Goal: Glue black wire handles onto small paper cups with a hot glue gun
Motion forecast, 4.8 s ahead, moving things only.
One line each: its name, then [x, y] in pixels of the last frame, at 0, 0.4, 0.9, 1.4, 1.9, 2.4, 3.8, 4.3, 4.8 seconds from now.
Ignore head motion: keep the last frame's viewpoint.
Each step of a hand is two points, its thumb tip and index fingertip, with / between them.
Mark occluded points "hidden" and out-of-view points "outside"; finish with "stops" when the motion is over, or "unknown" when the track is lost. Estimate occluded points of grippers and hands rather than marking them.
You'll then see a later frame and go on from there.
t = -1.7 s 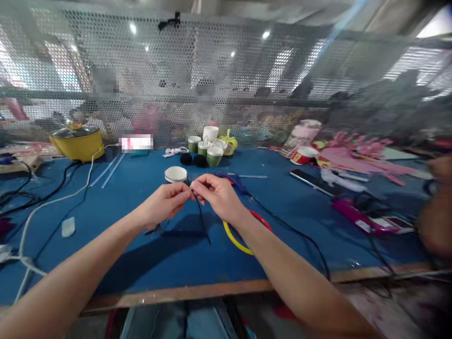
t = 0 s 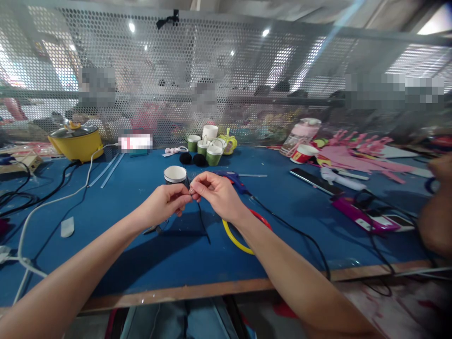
thin silver wire: [191, 193] [192, 192] [192, 190] [192, 191] [197, 185] [195, 190] [199, 182] stops
right hand: [191, 183]/[194, 188] [191, 182]/[194, 187] [192, 180]/[198, 185] [194, 181]/[201, 185] [203, 170]/[207, 175] [193, 181]/[197, 185] stops

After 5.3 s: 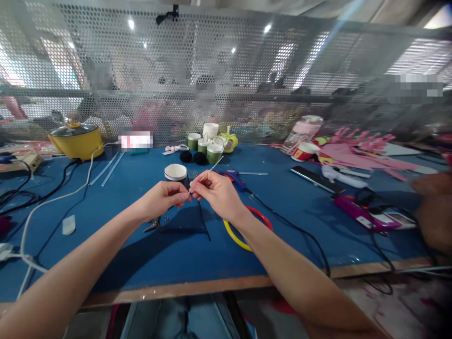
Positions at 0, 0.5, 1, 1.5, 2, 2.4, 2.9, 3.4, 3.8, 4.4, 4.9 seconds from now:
thin silver wire: [201, 181] [202, 180] [202, 177] [202, 179] [201, 179] [203, 179] [205, 181] [197, 181] [199, 207] [188, 189] [160, 173]
left hand: [191, 196]/[186, 203] [190, 200]/[188, 200] [190, 201]/[188, 201] [188, 201]/[187, 203] [188, 203]/[187, 205] [187, 206]/[186, 208] [193, 213]/[190, 212] [186, 190]/[188, 187] [194, 203]/[200, 202] [195, 192]/[187, 199] [165, 173]/[161, 179]
right hand: [188, 182]/[193, 186] [193, 179]/[199, 182] [196, 173]/[199, 179] [198, 173]/[201, 178] [200, 170]/[200, 174] [209, 164]/[206, 165] [210, 162]/[208, 163] [192, 182]/[190, 187] [188, 191]/[183, 191] [188, 184]/[193, 186] [177, 236]/[178, 230]

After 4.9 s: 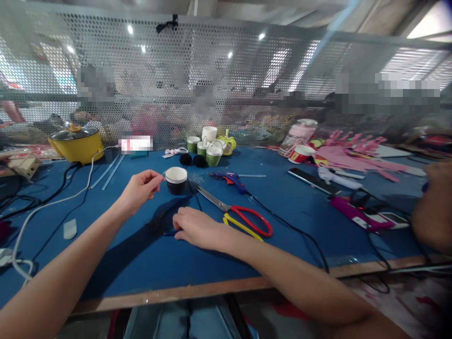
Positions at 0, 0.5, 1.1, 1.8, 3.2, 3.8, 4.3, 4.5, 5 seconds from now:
thin silver wire: [162, 176] hidden hidden [169, 185] [165, 186] [153, 194] [165, 195] [163, 195] [156, 208]
blue-handled pliers: [167, 225] [181, 168] [188, 172] [187, 185] [187, 189] [186, 193] [187, 193] [187, 189] [187, 194]
left hand: [167, 176]/[163, 182] [159, 172]/[159, 176] [182, 189]/[174, 196] [172, 184]/[176, 188] [176, 183]/[173, 192] [171, 188]/[171, 195] [172, 192]/[175, 200] [173, 186]/[176, 196] [174, 185]/[176, 195]
right hand: [179, 239]/[180, 233] [190, 180]/[192, 187] [189, 188]/[184, 183] [184, 196]/[178, 183] [185, 198]/[181, 188] [181, 199]/[181, 193] [186, 201]/[181, 189] [185, 198]/[182, 188] [181, 200]/[177, 192]

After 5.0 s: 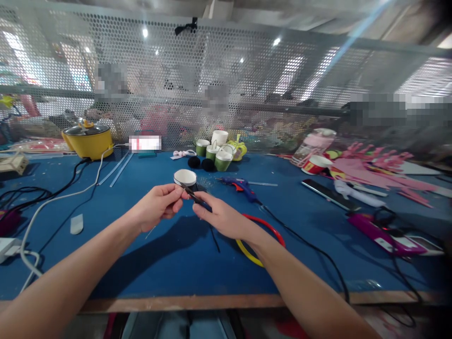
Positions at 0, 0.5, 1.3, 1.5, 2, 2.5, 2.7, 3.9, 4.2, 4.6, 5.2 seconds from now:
black paper cup with white inside: [185, 180] [185, 180] [185, 180] [185, 180] [185, 180] [185, 180] [185, 180] [188, 182] [180, 177] [171, 175] [165, 174]
thin silver wire: [165, 211] [165, 218] [163, 212] [163, 212] [157, 188] [158, 183] [161, 184] [146, 185] [143, 185] [156, 191] [181, 203]
blue-handled pliers: [197, 199] [198, 199] [198, 197] [198, 197] [185, 139] [161, 158] [170, 164] stops
blue hot glue gun: [241, 186] [241, 186] [241, 186] [241, 186] hidden hidden hidden [240, 182] [241, 171] [248, 169] [239, 186]
left hand: [184, 188]/[186, 199] [185, 190]/[185, 200] [182, 188]/[185, 198] [183, 189]/[186, 199] [166, 173]/[168, 171] [167, 171]/[169, 175] [168, 173]/[170, 176] [188, 193]/[185, 183] [178, 183]/[173, 182] [174, 174]/[171, 169] [193, 189]/[193, 189]
right hand: [191, 204]/[186, 196] [191, 207]/[187, 196] [191, 205]/[190, 193] [191, 205]/[190, 196] [179, 145]/[178, 144] [161, 170]/[160, 159] [166, 157]/[167, 151] [246, 190]/[247, 185] [242, 181]/[242, 183] [236, 182]/[232, 186] [228, 195]/[226, 200]

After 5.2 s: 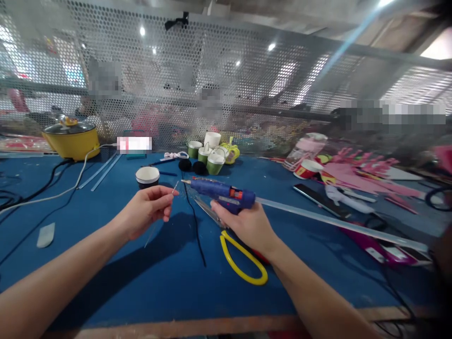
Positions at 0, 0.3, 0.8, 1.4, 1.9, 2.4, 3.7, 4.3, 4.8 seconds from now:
thin silver wire: [162, 211] [164, 213] [164, 213] [164, 213] [164, 214] [164, 214] [164, 214] [165, 213] [171, 214]
blue hot glue gun: [225, 194] [223, 194] [224, 193] [224, 194] [224, 194] [226, 193] [225, 191] [221, 179] [214, 186]
right hand: [214, 203]/[212, 208] [213, 204]/[210, 207] [214, 207]/[210, 210] [214, 204]/[210, 203] [214, 203]/[210, 202] [214, 204]/[215, 210] [213, 202]/[220, 216] [220, 179]/[225, 195] [215, 185]/[219, 189]

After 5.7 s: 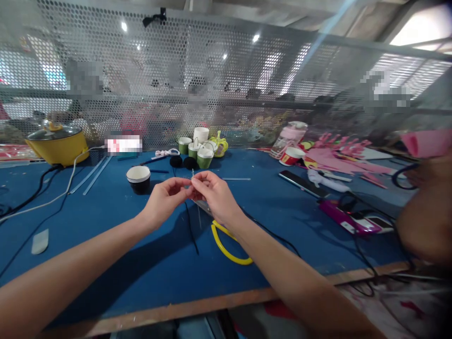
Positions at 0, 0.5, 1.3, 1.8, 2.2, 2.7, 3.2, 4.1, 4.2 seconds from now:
thin silver wire: [196, 196] [195, 195] [187, 198] [184, 194] [181, 195] [181, 197] stops
thin black strip: [189, 217] [187, 207] [178, 200] stops
left hand: [193, 189]/[192, 185] [195, 228]/[193, 233] [177, 200]/[174, 200] [174, 196]/[173, 198] [174, 194]/[171, 197] [173, 196]/[171, 197] [175, 196]/[172, 198] [170, 197]/[170, 200] [171, 199]/[171, 202]
right hand: [192, 179]/[195, 180] [194, 184]/[196, 187] [186, 195]/[187, 194] [186, 191]/[187, 198] [183, 197]/[184, 200] [182, 197]/[184, 202] [181, 199]/[185, 204] [184, 201]/[187, 206] [185, 201]/[188, 204]

